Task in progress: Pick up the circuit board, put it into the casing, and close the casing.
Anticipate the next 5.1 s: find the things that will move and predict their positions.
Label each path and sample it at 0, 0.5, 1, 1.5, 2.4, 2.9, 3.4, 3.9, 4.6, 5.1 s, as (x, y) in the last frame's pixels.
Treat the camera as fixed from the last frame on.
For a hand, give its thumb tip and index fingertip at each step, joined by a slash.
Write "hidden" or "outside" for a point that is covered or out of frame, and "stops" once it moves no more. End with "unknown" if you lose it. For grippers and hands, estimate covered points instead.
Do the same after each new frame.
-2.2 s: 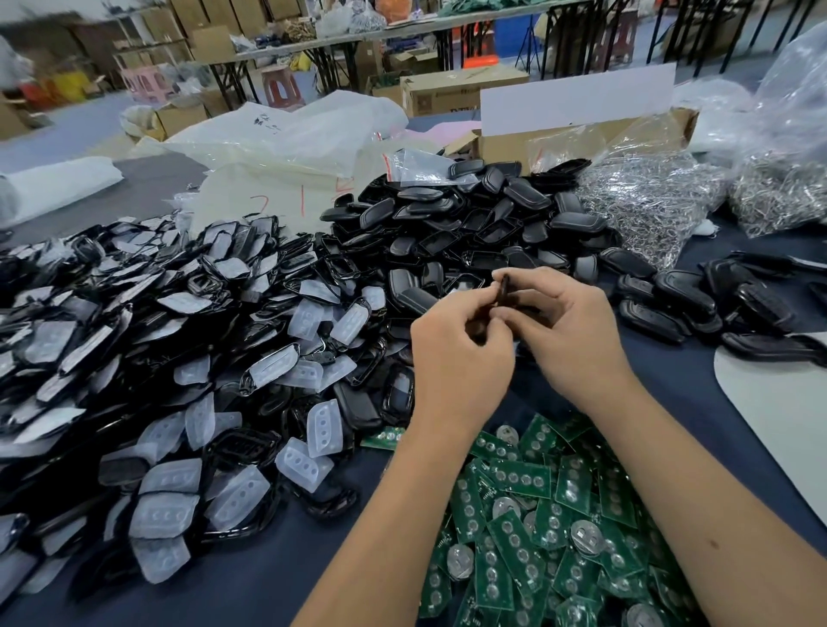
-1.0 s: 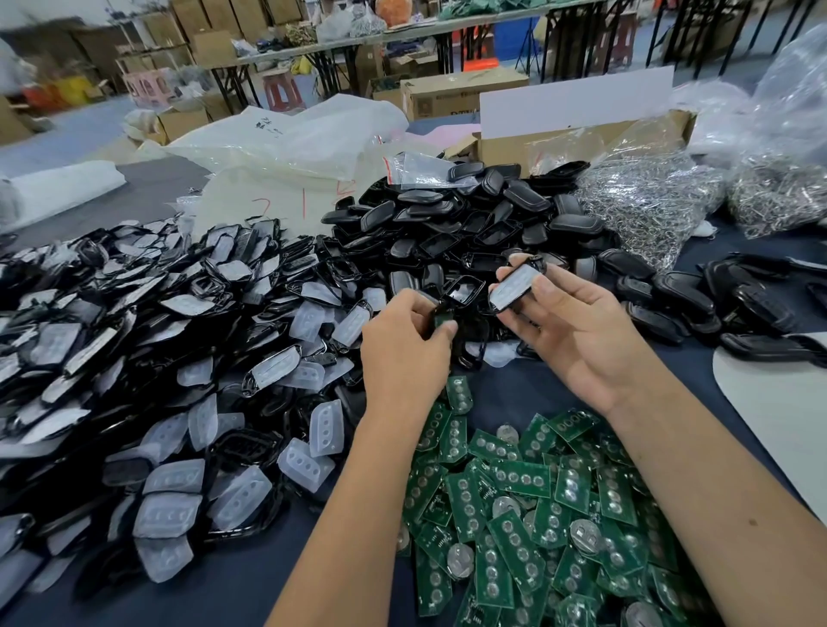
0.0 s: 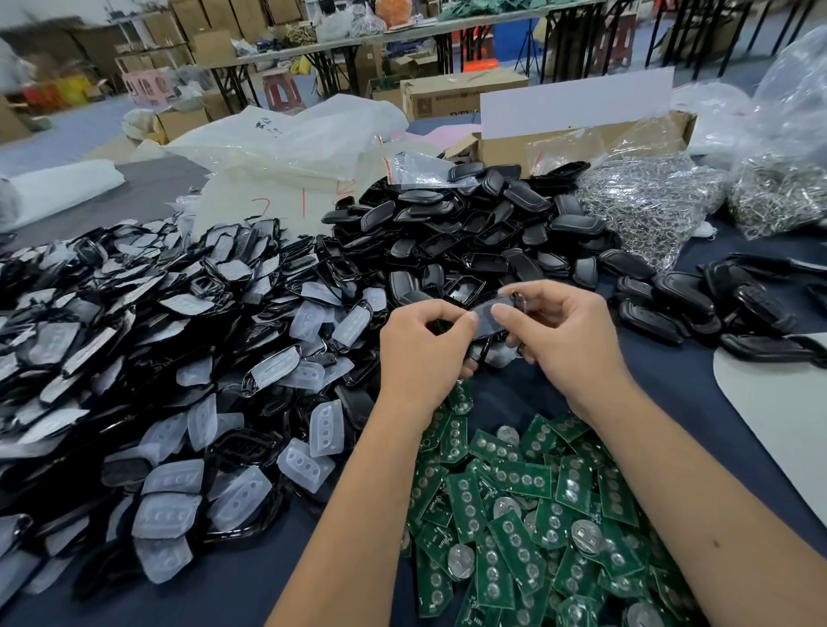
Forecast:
black key fob casing half with circuit board: (463, 339) (464, 341) (465, 344) (458, 317) (467, 306) (499, 313) (500, 318) (497, 326) (494, 319) (480, 314)
black casing cover with translucent button pad: (492, 315) (496, 316) (500, 298) (505, 304) (501, 313) (507, 306) (503, 314) (500, 324) (497, 316) (480, 311)
left hand: (472, 314)/(479, 328) (481, 318)/(477, 334) (489, 307)/(494, 320) (451, 308)/(437, 276) (463, 316)/(458, 288) (495, 335)/(498, 304) (490, 341)/(496, 315) (487, 344)/(487, 324) (487, 341)/(479, 294) (494, 337)/(473, 322)
right hand: (498, 309)/(501, 295) (512, 295)/(499, 292) (500, 311)/(490, 275) (513, 306)/(496, 290) (505, 315)/(494, 300) (501, 314)/(500, 303) (499, 326)/(496, 289) (500, 335)/(497, 316) (486, 333)/(484, 305) (502, 302)/(496, 325)

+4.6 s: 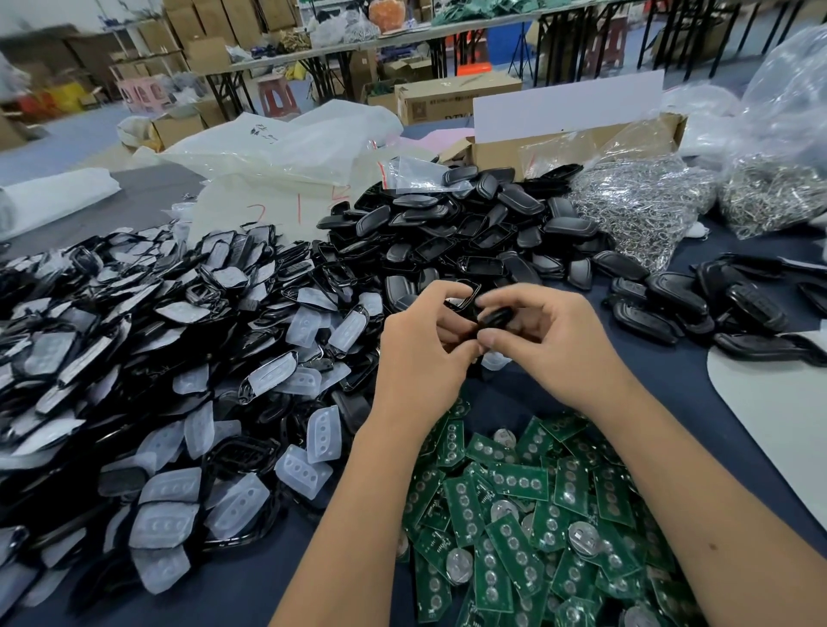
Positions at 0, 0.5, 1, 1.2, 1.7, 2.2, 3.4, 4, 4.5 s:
black key fob casing half with circuit board: (490, 322) (475, 317) (500, 292) (607, 253) hidden hidden hidden hidden hidden
black casing cover with translucent button pad: (492, 319) (475, 314) (500, 289) (607, 251) hidden hidden hidden hidden hidden
black key fob casing half: hidden hidden hidden hidden hidden (435, 295) (457, 329) (460, 333) (463, 337)
green circuit board: hidden hidden hidden hidden hidden hidden (482, 314) (472, 326) (469, 332)
left hand: (483, 344)/(474, 298) (489, 340)/(468, 325) (495, 310)/(480, 290) (563, 278)/(579, 264) (475, 293)/(462, 279) (449, 304)/(438, 289) (443, 335)/(446, 321) (444, 340)/(454, 324) (455, 341)/(456, 326)
right hand: (482, 336)/(479, 308) (497, 305)/(492, 328) (514, 293)/(510, 320) (605, 269)/(592, 276) (540, 301)/(537, 319) (428, 404)/(461, 366) (497, 305)/(487, 292) (480, 320)/(485, 319) (478, 324)/(482, 322)

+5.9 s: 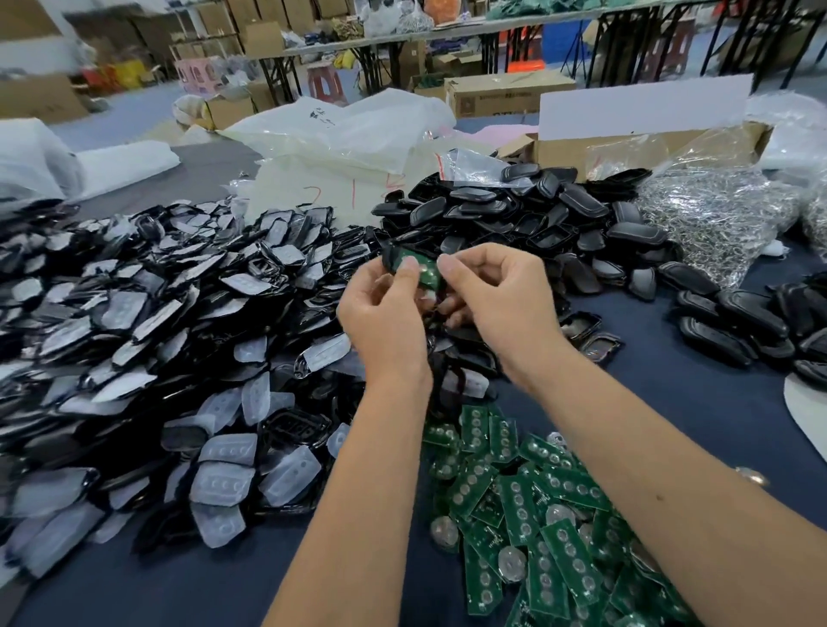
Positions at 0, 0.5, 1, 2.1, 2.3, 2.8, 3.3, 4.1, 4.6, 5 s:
black key fob casing half: (408, 265) (199, 299) (288, 265) (536, 305) (540, 306) (522, 303) (494, 320) (490, 313) (501, 313) (530, 314)
green circuit board: (419, 269) (215, 297) (299, 269) hidden hidden hidden hidden (491, 314) (501, 313) hidden
black casing cover with translucent button pad: hidden hidden (398, 230) (540, 297) (543, 299) (529, 292) (554, 296) (535, 309) (536, 316) (538, 305)
left hand: (408, 267)/(409, 271) (201, 299)/(202, 305) (281, 266)/(282, 268) (525, 311)/(527, 315) (525, 308)/(524, 323) (514, 308)/(509, 316) (510, 319)/(486, 298) (489, 318)/(495, 321) (495, 312)/(491, 312) (520, 320)/(530, 317)
right hand: (443, 264)/(447, 273) (270, 282)/(241, 271) (406, 226)/(406, 262) (553, 295)/(543, 288) (560, 298)/(557, 284) (533, 296)/(535, 291) (565, 289)/(555, 281) (554, 301)/(534, 287) (548, 305)/(537, 296) (534, 311)/(542, 299)

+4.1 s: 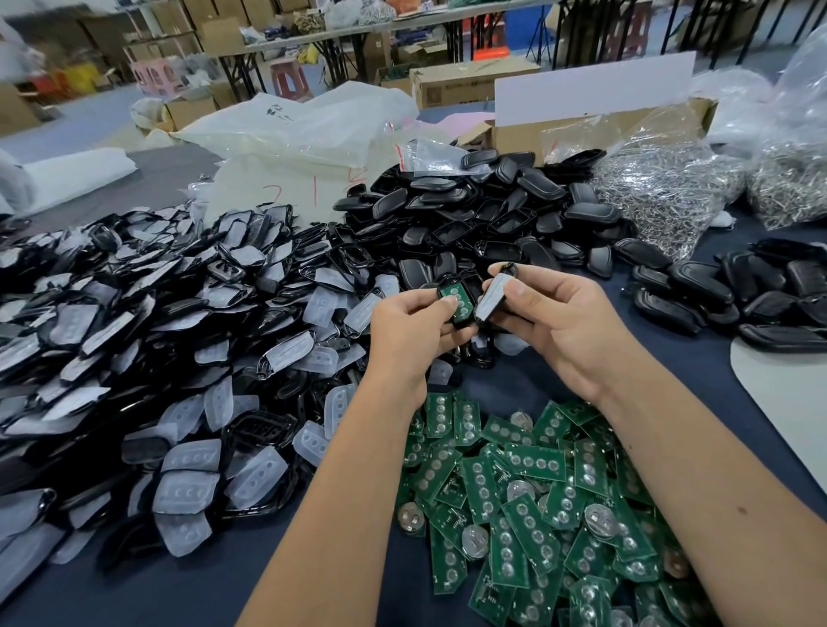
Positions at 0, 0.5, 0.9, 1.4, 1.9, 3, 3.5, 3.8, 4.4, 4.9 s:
black key fob casing half: (454, 300) (464, 300) (492, 299) (497, 301) (499, 310) (505, 314) (474, 297) (478, 301) (483, 293) (497, 279)
black casing cover with translucent button pad: (495, 293) (496, 300) (498, 290) (504, 293) (504, 306) (508, 311) (474, 295) (478, 298) (483, 290) (497, 278)
left hand: (453, 305)/(458, 308) (458, 299)/(454, 299) (482, 305)/(492, 301) (499, 323)/(503, 297) (487, 335)/(497, 310) (491, 333)/(481, 301) (484, 319)/(470, 302) (492, 326)/(475, 303) (492, 315)/(468, 284) (498, 285)/(485, 278)
right hand: (511, 284)/(494, 272) (506, 288)/(496, 281) (495, 295)/(502, 283) (490, 291)/(508, 290) (492, 317)/(495, 301) (486, 328)/(491, 312) (502, 283)/(493, 301) (498, 288)/(497, 310) (502, 281)/(508, 309) (512, 278)/(506, 297)

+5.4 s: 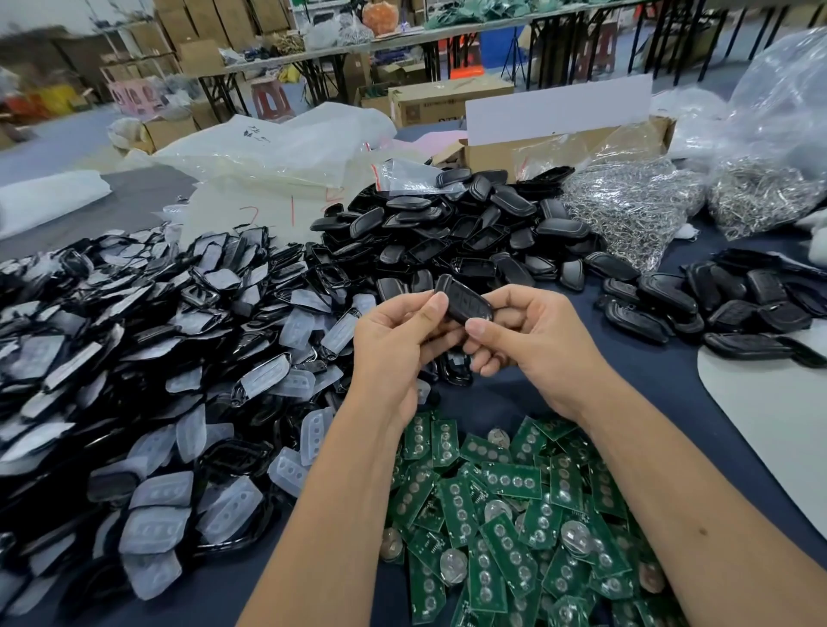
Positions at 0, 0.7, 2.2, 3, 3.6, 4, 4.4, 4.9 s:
left hand: (441, 304)/(451, 304) (440, 318)/(435, 301) (440, 295)/(451, 292) (465, 318)/(464, 289) (463, 319)/(461, 305) (458, 307)/(456, 300) (458, 308)/(458, 296) (458, 317)/(455, 297)
right hand: (468, 325)/(469, 315) (467, 336)/(465, 324) (460, 325)/(458, 289) (475, 323)/(474, 290) (470, 334)/(464, 295) (459, 326)/(468, 297) (462, 328)/(469, 304) (471, 317)/(475, 295)

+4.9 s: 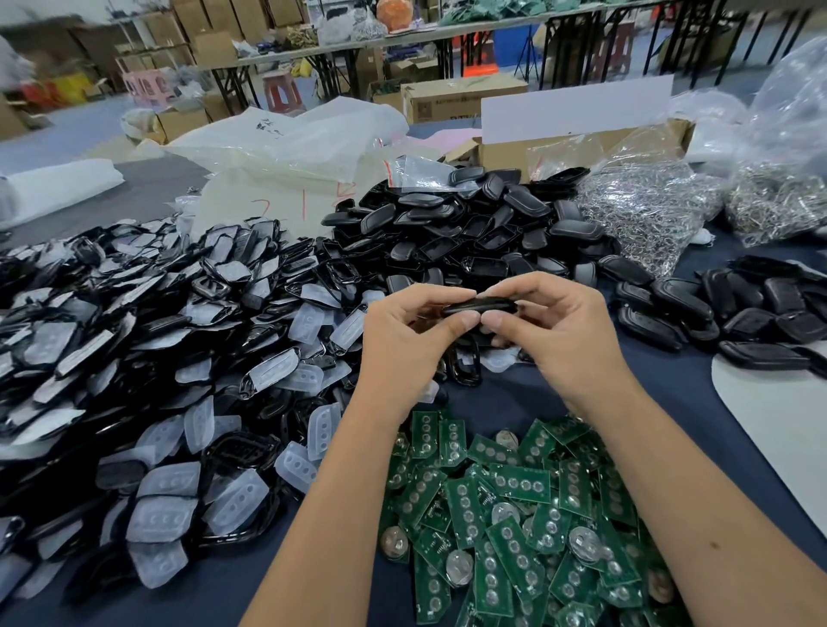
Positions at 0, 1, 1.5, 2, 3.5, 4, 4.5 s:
black key fob casing half: (479, 308) (485, 312) (478, 315) (470, 326) (418, 318) (352, 302) (369, 303)
green circuit board: hidden hidden hidden hidden (420, 320) (358, 306) (372, 307)
black casing cover with translucent button pad: (479, 305) (485, 309) (481, 311) (493, 308) (511, 320) hidden hidden
left hand: (470, 316)/(468, 295) (477, 325)/(475, 303) (471, 331)/(467, 310) (483, 338)/(470, 331) (423, 320)/(414, 286) (351, 290)/(337, 275) (372, 298)/(363, 287)
right hand: (483, 316)/(488, 294) (492, 314)/(490, 295) (480, 322)/(482, 304) (483, 313)/(488, 286) (493, 313)/(492, 286) (362, 252)/(365, 216) (380, 308)/(388, 303)

